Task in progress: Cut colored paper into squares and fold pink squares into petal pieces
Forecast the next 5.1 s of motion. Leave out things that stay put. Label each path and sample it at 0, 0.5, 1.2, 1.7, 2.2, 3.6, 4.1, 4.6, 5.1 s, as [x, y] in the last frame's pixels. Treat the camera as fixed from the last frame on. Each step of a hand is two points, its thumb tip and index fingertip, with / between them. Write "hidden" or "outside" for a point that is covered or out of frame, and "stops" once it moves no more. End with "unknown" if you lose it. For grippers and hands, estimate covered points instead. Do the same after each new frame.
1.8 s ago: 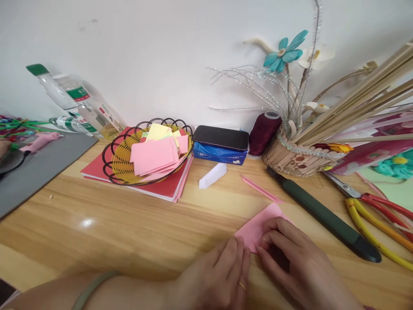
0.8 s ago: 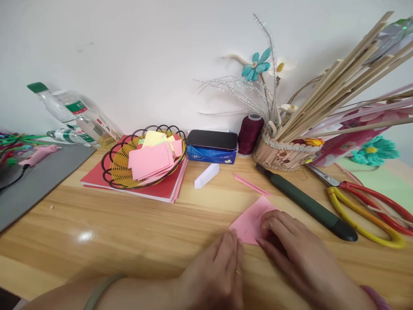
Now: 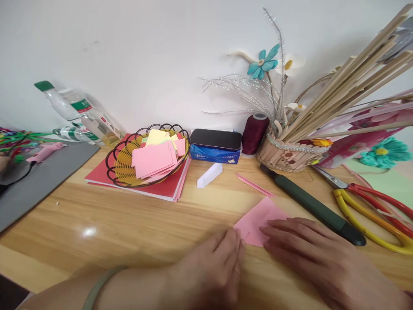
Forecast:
pink paper piece being folded: [259, 223] [252, 259] [266, 264] [264, 262] [261, 263] [261, 266] stops
left hand: [237, 263]/[244, 243] [242, 234]/[235, 228] [240, 228]/[236, 228] [240, 226]/[233, 229] [242, 229]/[236, 226] [242, 227]/[234, 229] [241, 228]/[234, 228] [241, 228]/[233, 229] [245, 240]/[247, 230]
right hand: [296, 264]/[263, 249] [263, 289]/[240, 273] [255, 222]/[253, 224] [260, 231]/[252, 228] [264, 240]/[251, 238] [270, 247]/[250, 236] [271, 251]/[249, 236] [270, 252]/[250, 239] [268, 245]/[253, 240]

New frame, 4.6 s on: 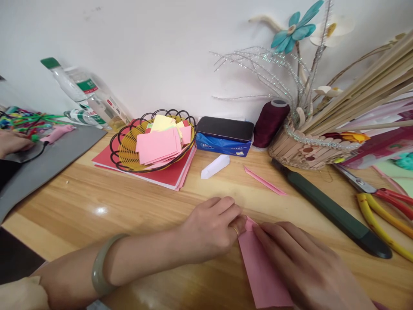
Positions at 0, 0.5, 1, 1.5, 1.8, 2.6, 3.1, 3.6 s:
pink paper piece being folded: [263, 265] [264, 267] [265, 269] [265, 269] [264, 268] [249, 225] stops
left hand: [245, 224]/[235, 224] [248, 237]/[251, 227] [243, 240]/[241, 239] [244, 240]/[252, 229] [242, 245]/[252, 230] [241, 232]/[240, 227] [256, 241]/[247, 243] [260, 243]/[258, 243]
right hand: [275, 253]/[254, 236] [274, 245]/[257, 238] [264, 236]/[251, 234] [269, 245]/[257, 239] [291, 267]/[263, 242] [274, 256]/[254, 237] [280, 259]/[262, 243] [289, 258]/[269, 242]

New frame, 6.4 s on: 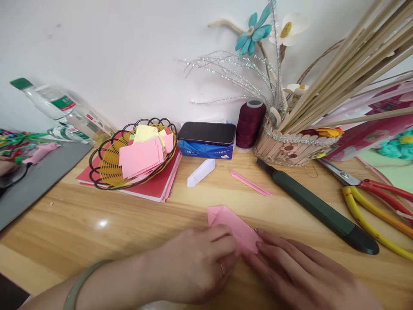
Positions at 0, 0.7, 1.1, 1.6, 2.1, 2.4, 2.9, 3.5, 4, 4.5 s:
pink paper piece being folded: [235, 228] [253, 230] [249, 225] [248, 224] [246, 222] [245, 220] [245, 220] [244, 220] [245, 220] [249, 222]
left hand: [233, 262]/[228, 263] [235, 254]/[236, 246] [229, 242]/[233, 240] [222, 247]/[231, 240] [225, 249]/[231, 242] [224, 249]/[232, 241] [225, 251]/[235, 242] [227, 256]/[236, 241] stops
right hand: [284, 280]/[247, 256] [266, 270]/[250, 255] [271, 275]/[244, 252] [254, 253]/[244, 250] [250, 243]/[245, 249] [250, 237]/[249, 247] [248, 234]/[250, 246] [248, 234]/[250, 245] [257, 241]/[249, 240] [278, 280]/[248, 248]

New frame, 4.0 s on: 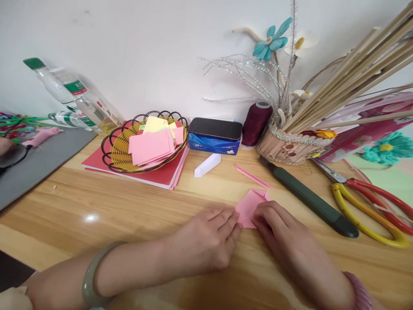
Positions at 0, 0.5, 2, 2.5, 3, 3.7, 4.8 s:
pink paper piece being folded: [250, 208] [253, 209] [249, 213] [251, 213] [250, 213] [253, 217] [250, 215]
left hand: [234, 236]/[240, 226] [233, 235]/[239, 226] [230, 212]/[227, 215] [240, 211]/[234, 201] [231, 229]/[239, 215] [227, 225]/[230, 216] [234, 220]/[232, 219]
right hand: [260, 226]/[252, 225] [277, 258]/[251, 232] [268, 213]/[275, 220] [274, 212]/[278, 218] [300, 237]/[266, 212] [276, 232]/[265, 217] [272, 233]/[265, 230]

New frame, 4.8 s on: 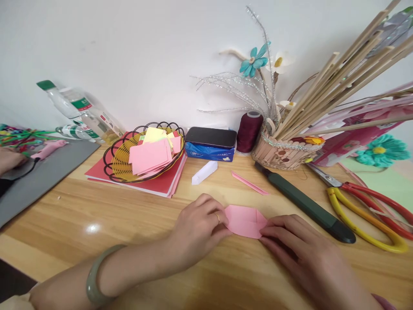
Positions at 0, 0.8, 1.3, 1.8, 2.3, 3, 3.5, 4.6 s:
left hand: [230, 227]/[228, 226] [228, 221]/[229, 224] [230, 222]/[229, 224] [229, 222]/[227, 224] [226, 221]/[227, 223] [226, 219]/[226, 223] [222, 221]/[227, 219] [218, 234]/[227, 226]
right hand: [267, 239]/[261, 236] [263, 226]/[263, 233] [262, 225]/[262, 232] [262, 227]/[265, 235] [261, 224]/[264, 234] [262, 223]/[267, 235] [264, 225]/[267, 231] [299, 265]/[261, 233]

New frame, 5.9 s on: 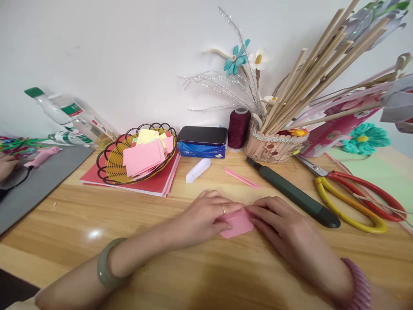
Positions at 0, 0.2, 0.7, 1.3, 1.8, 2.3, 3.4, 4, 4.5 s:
left hand: [233, 225]/[246, 207] [232, 222]/[242, 208] [239, 218]/[233, 218] [225, 231]/[219, 233] [225, 232]/[225, 227] [225, 229]/[223, 230] [223, 224]/[227, 222] [218, 249]/[227, 232] [216, 249]/[224, 231]
right hand: [257, 218]/[246, 214] [256, 220]/[245, 216] [256, 224]/[246, 220] [254, 231]/[244, 217] [255, 230]/[251, 228] [251, 222]/[250, 226] [253, 223]/[250, 220] [271, 247]/[240, 229] [275, 248]/[243, 226]

